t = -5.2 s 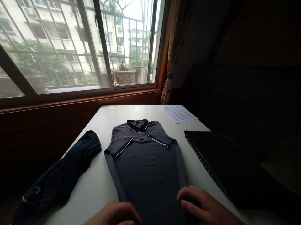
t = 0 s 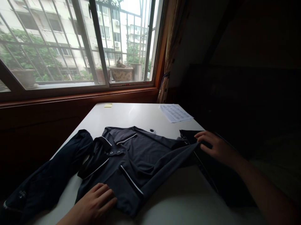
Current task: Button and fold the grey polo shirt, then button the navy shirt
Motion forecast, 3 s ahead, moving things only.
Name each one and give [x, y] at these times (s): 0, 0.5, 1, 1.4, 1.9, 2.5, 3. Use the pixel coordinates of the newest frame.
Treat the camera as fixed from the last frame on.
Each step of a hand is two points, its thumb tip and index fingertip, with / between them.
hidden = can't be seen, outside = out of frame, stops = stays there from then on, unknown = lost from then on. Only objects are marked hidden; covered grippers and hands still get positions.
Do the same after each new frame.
grey polo shirt: [139, 164] [150, 180] [150, 178] [153, 175] [153, 168] [150, 168] [149, 167]
left hand: [113, 204]/[116, 207] [87, 218]/outside [103, 204]/[107, 205] [122, 176]/[129, 175] [116, 144]/[118, 139] [116, 129]/[115, 129] [118, 128]/[117, 128]

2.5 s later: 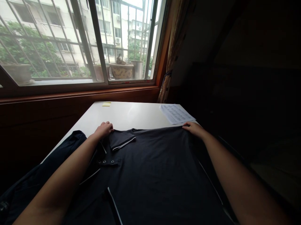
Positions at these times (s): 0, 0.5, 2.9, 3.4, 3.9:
grey polo shirt: [148, 173] [147, 172] [145, 199] [147, 200] [142, 206]
left hand: [113, 130]/[112, 130] [116, 130]/[115, 129] outside outside unknown
right hand: [182, 127]/[183, 128] [182, 129]/[181, 128] [257, 212]/[248, 204] unknown

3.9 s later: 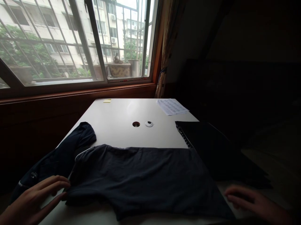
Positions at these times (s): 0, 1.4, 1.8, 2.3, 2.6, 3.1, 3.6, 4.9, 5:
grey polo shirt: [143, 178] [140, 174] [141, 175] [142, 175] [142, 174] [137, 166] [137, 162] stops
right hand: [228, 197]/[225, 197] [187, 140]/[186, 139] [183, 141]/[181, 138] [175, 143]/[177, 144] [176, 142]/[178, 144] [173, 138]/[175, 140] [167, 141]/[166, 138] [122, 186]/[124, 189] [132, 183]/[132, 186]

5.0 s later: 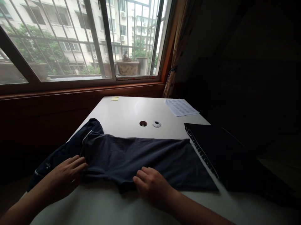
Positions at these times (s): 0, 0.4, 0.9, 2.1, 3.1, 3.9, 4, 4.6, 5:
left hand: [82, 173]/[90, 171] [102, 177]/[109, 176] [118, 185]/[123, 183] unknown
right hand: [139, 184]/[139, 186] [181, 179]/[175, 184] [214, 176]/[204, 174] [167, 152]/[166, 141] [181, 150]/[182, 139] [178, 166]/[178, 150] [182, 166]/[182, 150] [196, 165]/[194, 155] [200, 161]/[204, 154]

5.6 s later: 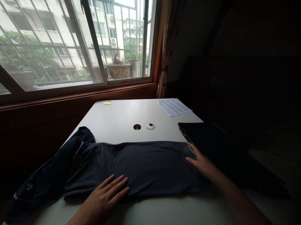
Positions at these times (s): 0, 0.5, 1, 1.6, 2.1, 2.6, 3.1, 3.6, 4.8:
grey polo shirt: [138, 169] [156, 168] [180, 172] [181, 173] [181, 172] [181, 172] [181, 173] stops
left hand: [116, 195]/[130, 189] [142, 200]/[153, 191] [123, 152]/[126, 148] [112, 150]/[111, 148] [105, 153]/[104, 151] [106, 157]/[109, 152] [109, 150]/[106, 154] [108, 150]/[107, 150] [107, 159]/[117, 154]
right hand: [186, 156]/[187, 142] [206, 137]/[203, 123] [229, 142]/[225, 137] [144, 157]/[138, 148] [141, 164]/[135, 151] [141, 161]/[136, 151] [117, 179]/[113, 168] [122, 165]/[125, 167] [119, 173]/[111, 172]

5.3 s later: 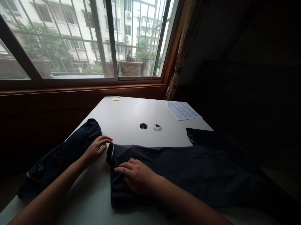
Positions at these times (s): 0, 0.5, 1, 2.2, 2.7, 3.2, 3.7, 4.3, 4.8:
left hand: [109, 145]/[113, 144] [117, 146]/[116, 143] [116, 146]/[115, 144] [127, 165]/[133, 159] [138, 160]/[142, 148] [135, 182]/[142, 172] [116, 196]/[116, 203] [126, 157]/[128, 150] [120, 152]/[115, 141]
right hand: [126, 180]/[115, 170] [126, 181]/[116, 171] [127, 168]/[124, 154] [151, 148]/[149, 138] [153, 208]/[143, 180] outside/[153, 191] [201, 189]/[197, 172] [200, 203]/[197, 181] [228, 155]/[230, 155]

